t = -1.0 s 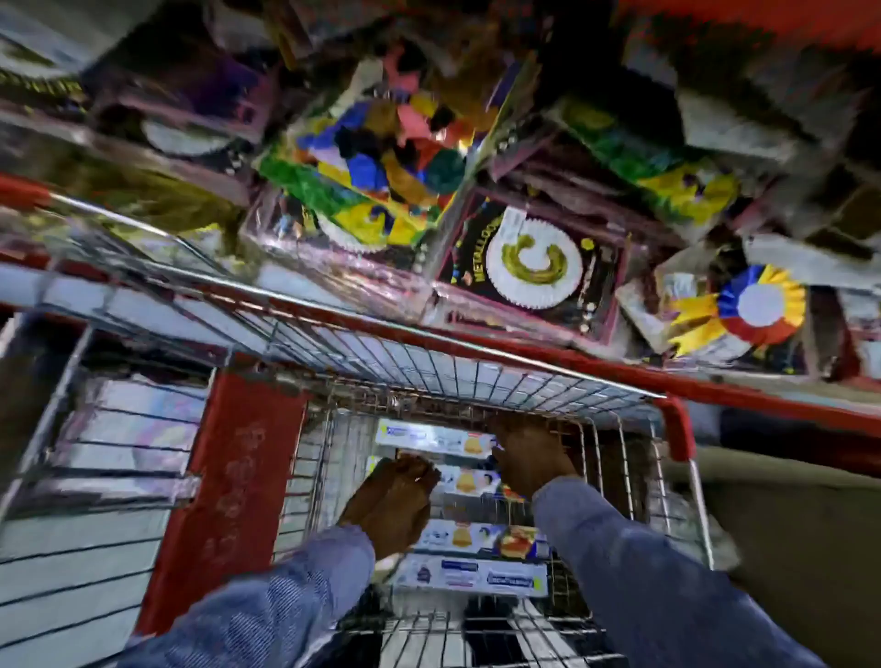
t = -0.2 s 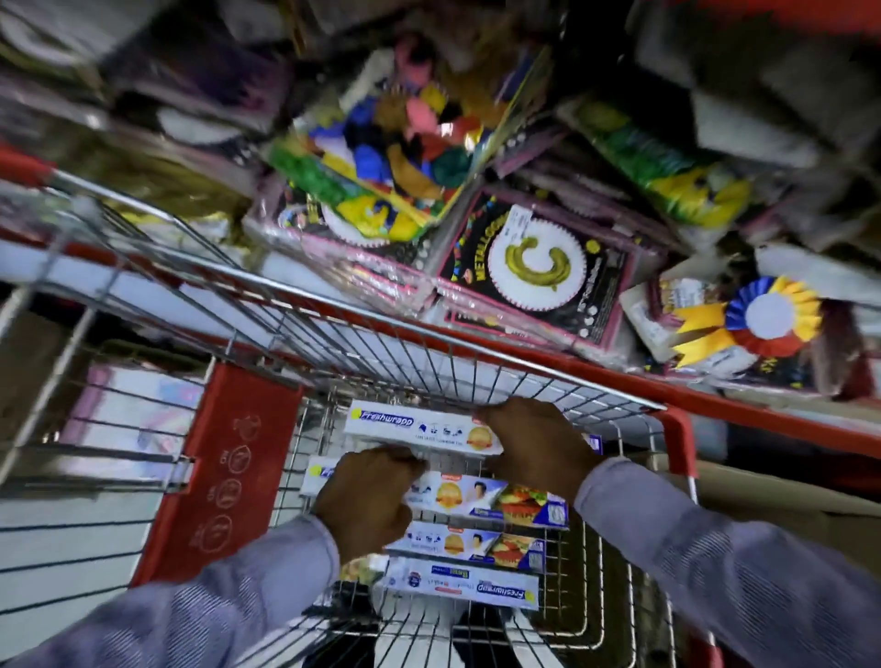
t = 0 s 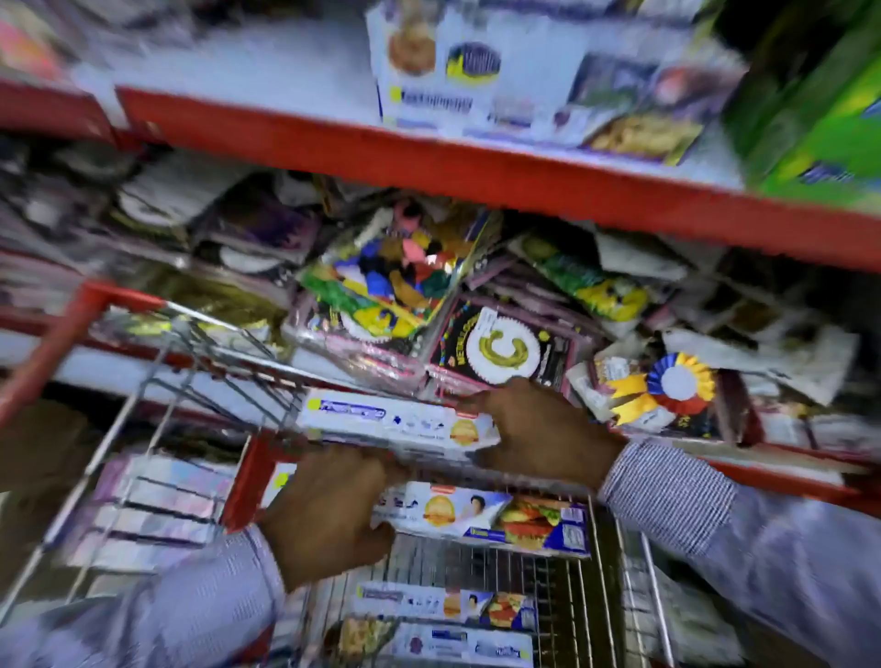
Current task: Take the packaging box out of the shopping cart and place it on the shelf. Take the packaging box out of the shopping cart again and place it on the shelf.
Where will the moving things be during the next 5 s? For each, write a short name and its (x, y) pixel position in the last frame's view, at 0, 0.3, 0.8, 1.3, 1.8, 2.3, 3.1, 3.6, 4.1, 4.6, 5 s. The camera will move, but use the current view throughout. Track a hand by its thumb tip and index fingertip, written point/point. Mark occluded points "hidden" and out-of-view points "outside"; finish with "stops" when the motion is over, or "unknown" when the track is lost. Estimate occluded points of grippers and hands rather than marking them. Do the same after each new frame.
white Freshwrapp box: (452, 428) (485, 175) outside outside outside outside outside stops
white Freshwrapp box: (427, 510) (458, 342) (572, 55) (550, 27) (557, 11) (555, 0) outside stops
white Freshwrapp box: (443, 606) (443, 606) (443, 606) (443, 606) (443, 606) (443, 606) (443, 606) (443, 606) (446, 581) (434, 475) (485, 209)
white Freshwrapp box: (436, 643) (436, 643) (436, 643) (436, 643) (436, 643) (436, 643) (436, 643) (436, 643) (433, 640) (432, 594) (455, 397)
left hand: (389, 534)/(412, 475) (401, 378)/(426, 293) (504, 95)/(540, 34) (501, 57)/(519, 3) (515, 21)/outside (518, 6)/outside (433, 424)/(417, 352) (398, 611)/(399, 545) (407, 654)/(418, 625) (412, 611)/(426, 559) (444, 435)/(464, 358)
right hand: (469, 459)/(454, 411) (522, 221)/(497, 151) outside outside outside outside (497, 398)/(499, 328) (461, 589)/(450, 543) (464, 595)/(461, 566) (453, 505)/(449, 459) (516, 262)/(506, 206)

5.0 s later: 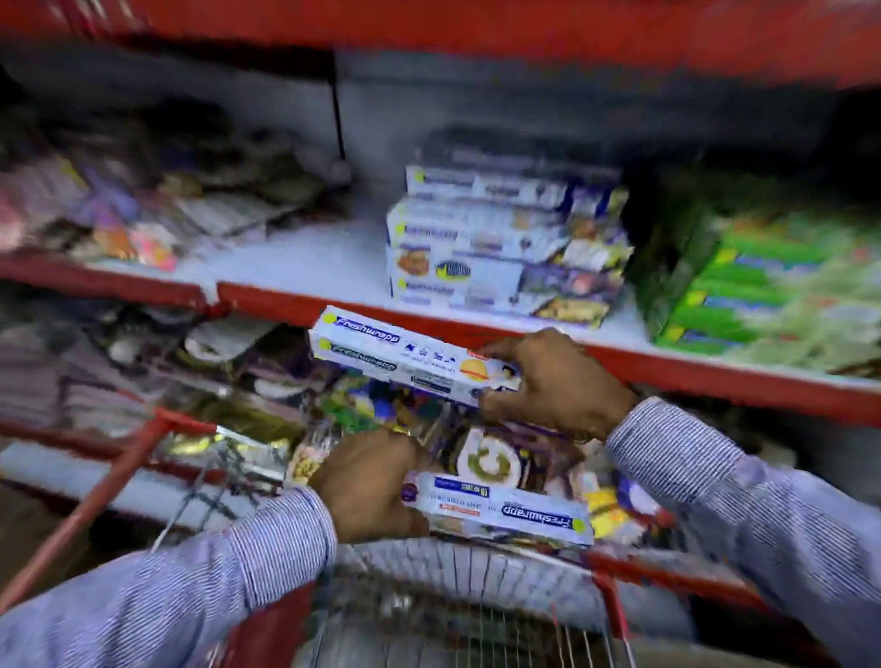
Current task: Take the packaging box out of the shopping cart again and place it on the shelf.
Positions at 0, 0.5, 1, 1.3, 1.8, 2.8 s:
white Freshwrapp box: (457, 368) (520, 205) (507, 195) (521, 168) (525, 178) (513, 174)
white Freshwrapp box: (440, 499) (500, 312) (498, 233) (506, 206) (514, 212) (510, 217)
left hand: (432, 530)/(448, 468) (488, 325)/(497, 278) (492, 240)/(492, 205) (498, 214)/(498, 187) (499, 201)/(508, 185) (478, 221)/(481, 167)
right hand: (478, 401)/(474, 359) (548, 225)/(539, 206) (529, 196)/(522, 181) (554, 166)/(544, 168) (570, 185)/(556, 188) (535, 218)/(561, 159)

